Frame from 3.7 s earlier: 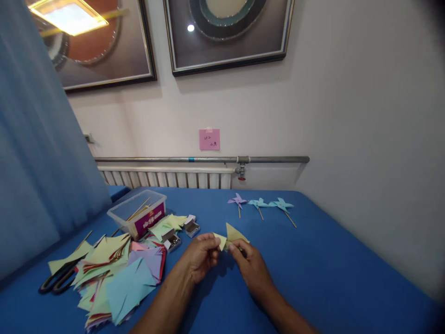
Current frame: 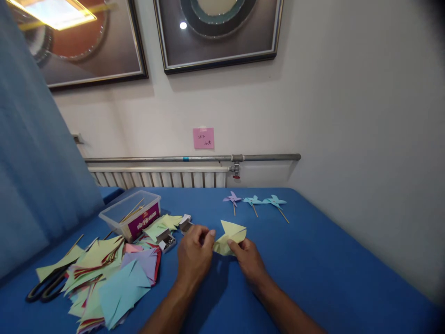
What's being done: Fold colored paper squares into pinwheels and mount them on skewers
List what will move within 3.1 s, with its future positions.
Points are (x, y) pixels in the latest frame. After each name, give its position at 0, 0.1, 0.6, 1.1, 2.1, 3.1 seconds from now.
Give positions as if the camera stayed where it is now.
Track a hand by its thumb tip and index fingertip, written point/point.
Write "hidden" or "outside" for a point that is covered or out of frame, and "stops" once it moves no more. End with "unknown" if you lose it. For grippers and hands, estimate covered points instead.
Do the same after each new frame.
pale yellow paper square: (229, 238) (225, 242) (224, 249) (224, 249) (222, 247) (225, 245)
left hand: (217, 233)/(213, 242) (219, 237)/(213, 244) (222, 245)/(218, 249) (224, 243)/(218, 247) (222, 237)/(216, 245) (222, 241)/(216, 253)

